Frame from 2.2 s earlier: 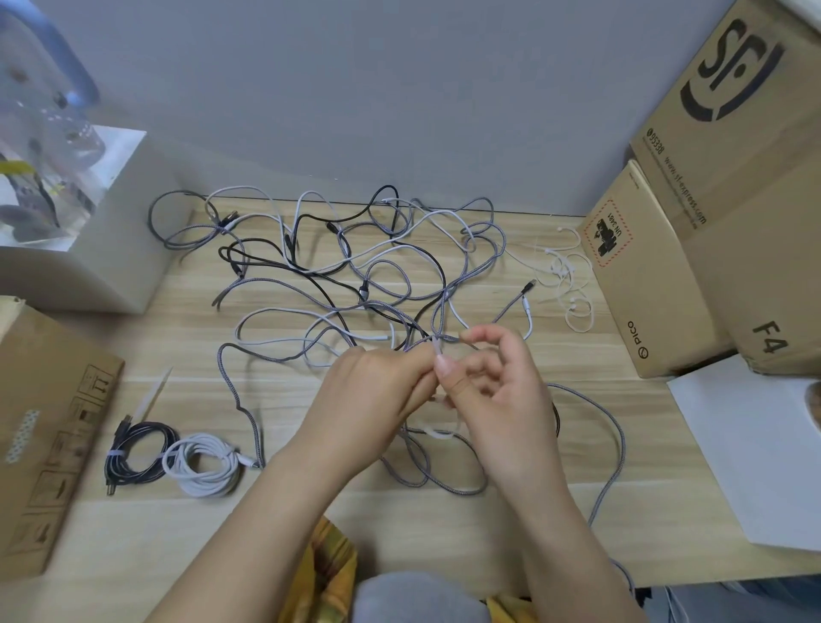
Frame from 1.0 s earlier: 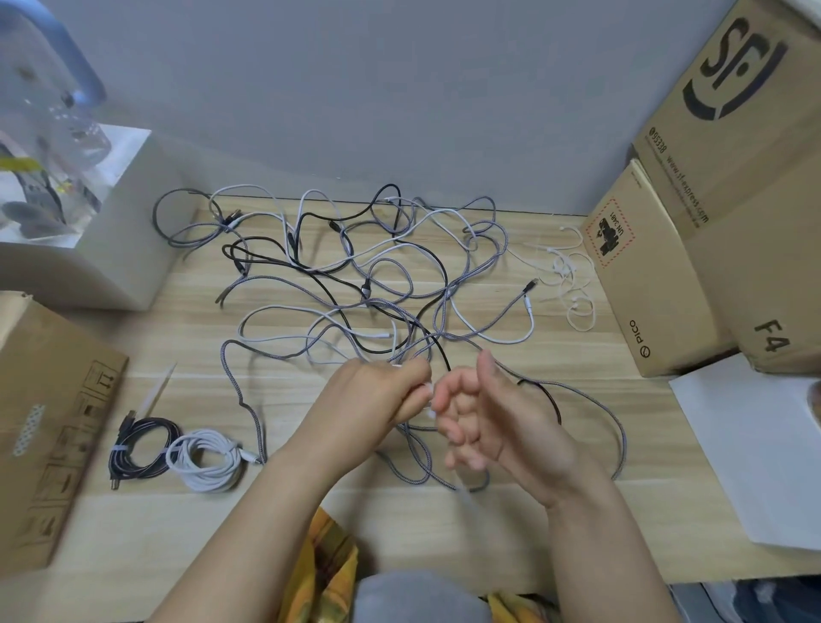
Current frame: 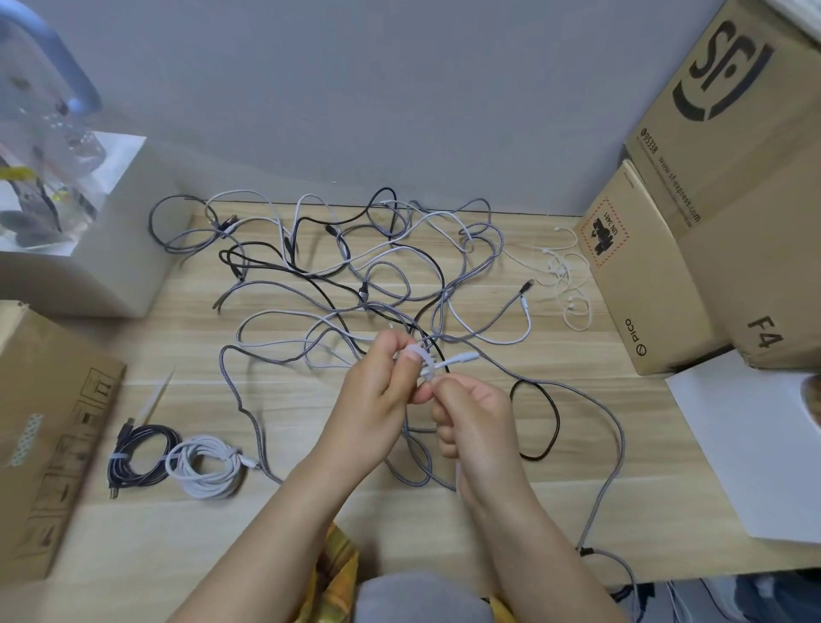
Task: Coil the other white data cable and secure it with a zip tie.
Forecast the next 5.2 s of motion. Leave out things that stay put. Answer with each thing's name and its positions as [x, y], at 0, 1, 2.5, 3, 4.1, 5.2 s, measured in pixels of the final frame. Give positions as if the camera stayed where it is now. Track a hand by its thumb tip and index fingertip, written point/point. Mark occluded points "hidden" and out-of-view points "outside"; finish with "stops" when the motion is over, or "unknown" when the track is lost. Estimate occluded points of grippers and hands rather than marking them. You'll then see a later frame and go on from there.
coiled white data cable: [423, 365] [428, 362] [449, 362] [411, 363] [421, 375] [426, 374]
white zip tie: [428, 375] [454, 357] [487, 379] [544, 345] [475, 343] [452, 383]
left hand: [415, 343]/[424, 363] [460, 361]/[436, 350] [459, 345]/[469, 398] [415, 358]/[450, 370] [470, 402]/[452, 414] [458, 403]/[441, 408]
right hand: [431, 393]/[415, 407] [432, 361]/[448, 395] [494, 400]/[562, 387] [556, 313]/[467, 317] [489, 359]/[511, 363] [453, 379]/[476, 382]

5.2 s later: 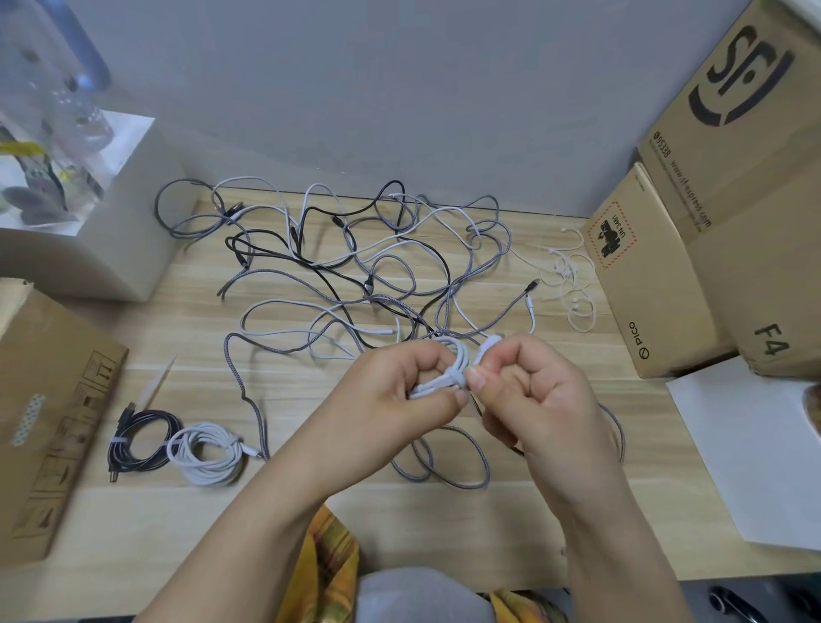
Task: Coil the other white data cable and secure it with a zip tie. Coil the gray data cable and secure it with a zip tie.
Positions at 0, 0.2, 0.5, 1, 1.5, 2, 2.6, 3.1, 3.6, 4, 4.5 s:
coiled white data cable: [444, 369] [427, 380] [421, 391] [430, 392] [431, 413] [211, 379] [198, 379] [186, 376] stops
white zip tie: [472, 378] [444, 384] [441, 389] [437, 396] [432, 404] [252, 358] [177, 369] [127, 376] stops
gray braided data cable: [245, 389] [245, 389] [245, 389] [245, 389] [245, 389] [245, 389] [245, 389] [234, 349] [303, 309] [372, 385] [410, 437]
left hand: [473, 399]/[453, 403] [457, 407]/[455, 401] [439, 419]/[433, 408] [450, 416]/[449, 431] [451, 417]/[424, 450] [232, 363]/[239, 366] [203, 367]/[199, 358] [278, 340]/[271, 324] [365, 322]/[378, 269] [302, 238]/[336, 224] [357, 289]/[378, 292]
right hand: [468, 374]/[491, 378] [431, 392]/[428, 375] [434, 385]/[423, 369] [445, 370]/[433, 378] [401, 425]/[383, 365] [229, 374]/[225, 341] [213, 378]/[219, 351] [320, 385]/[316, 367] [397, 463]/[402, 472] [471, 431]/[475, 399] [542, 401]/[534, 408]

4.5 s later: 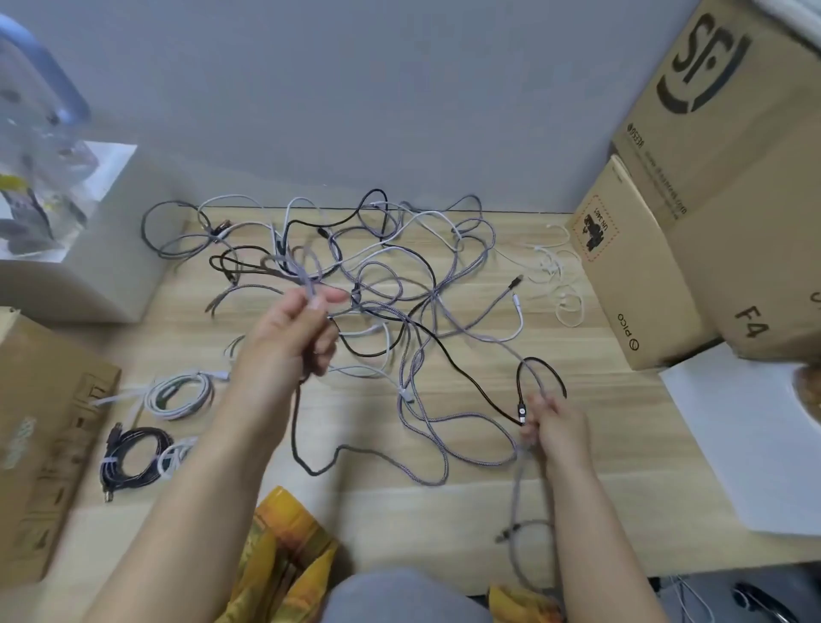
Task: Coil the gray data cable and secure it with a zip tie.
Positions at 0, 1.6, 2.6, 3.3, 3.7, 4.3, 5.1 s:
gray braided data cable: [372, 437] [397, 379] hidden [416, 358] [462, 360] [515, 343] [383, 303]
loose white data cable: [353, 353] [353, 353] [353, 353] [336, 337] [326, 328] [309, 340] [215, 297]
left hand: [324, 296]/[344, 297] [413, 362]/[370, 398] unknown
right hand: [530, 398]/[522, 405] [433, 319]/[392, 345] unknown

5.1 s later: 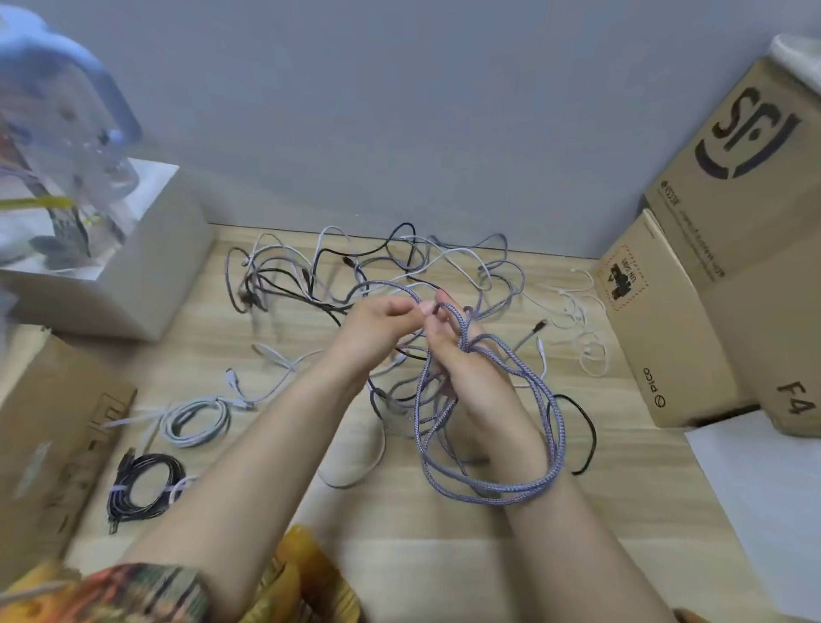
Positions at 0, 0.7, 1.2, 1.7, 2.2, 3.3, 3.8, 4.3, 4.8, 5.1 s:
gray braided data cable: [481, 398] [498, 385] [554, 401] [569, 413] [484, 457] [481, 344] [494, 458] [479, 489] [509, 473] [444, 458]
loose white data cable: [301, 366] [301, 366] [301, 366] [301, 366] [301, 366] [368, 262] [352, 301] stops
left hand: [434, 304]/[437, 327] [443, 297]/[460, 302] [362, 273]/[365, 274] [363, 446]/[405, 433] [351, 449]/[346, 464] [368, 274]/[375, 293] [365, 397]/[375, 412] [354, 413]/[362, 414] [376, 425]/[373, 341] [472, 437]/[485, 439]
right hand: [423, 321]/[426, 291] [418, 330]/[428, 315] [503, 342]/[544, 380] [609, 339]/[583, 398] [454, 399]/[470, 427] [489, 293]/[467, 319] [493, 399]/[493, 439] [448, 467]/[457, 423] [522, 464]/[519, 393] [506, 483]/[490, 388]

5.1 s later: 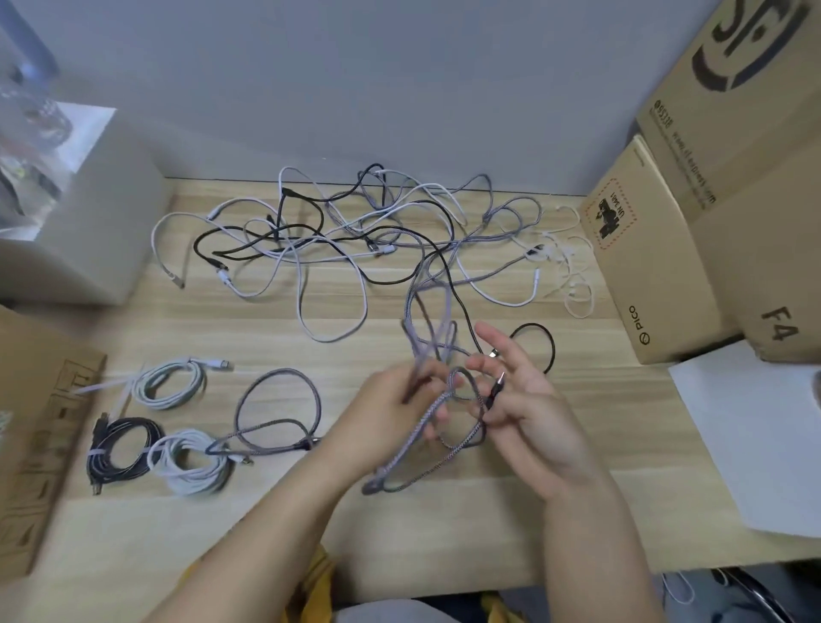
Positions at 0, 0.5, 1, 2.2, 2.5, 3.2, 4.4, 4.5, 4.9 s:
gray braided data cable: [417, 405] [382, 379] [370, 383] [385, 386] [385, 395] [386, 401] [397, 414] [397, 416] [411, 429]
left hand: [447, 383]/[459, 384] [382, 344]/[362, 305] [397, 382]/[404, 371] [380, 342]/[397, 352] [336, 335]/[352, 342] [352, 307]/[318, 349] [416, 335]/[393, 375] [429, 336]/[407, 378] [446, 300]/[443, 345]
right hand: [479, 425]/[462, 332] [522, 361]/[525, 338] [419, 407]/[443, 405] [419, 354]/[424, 358] [560, 325]/[559, 332] [536, 311]/[512, 340] [423, 341]/[423, 298] [410, 346]/[409, 300] [448, 313]/[430, 322]

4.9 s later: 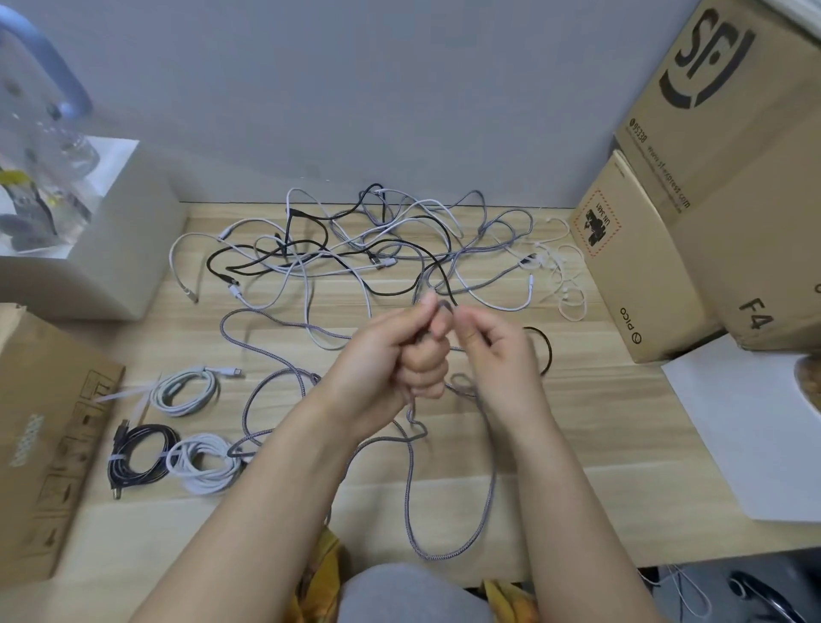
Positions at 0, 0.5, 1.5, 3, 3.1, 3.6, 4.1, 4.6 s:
gray braided data cable: [417, 411] [408, 402] [399, 364] [387, 324] [376, 318] [411, 335] [394, 317] [396, 314]
left hand: [445, 292]/[443, 331] [413, 299]/[433, 279] [379, 258]/[417, 240] [354, 248]/[375, 230] [343, 240]/[360, 228] [440, 327]/[442, 254] [429, 303]/[421, 295] [416, 303]/[404, 338]
right hand: [447, 308]/[431, 316] [398, 381]/[406, 395] [436, 350]/[416, 355] [429, 380]/[409, 363] [411, 424]/[405, 390] [496, 373]/[453, 366] [469, 346]/[458, 352] [490, 319]/[501, 327]

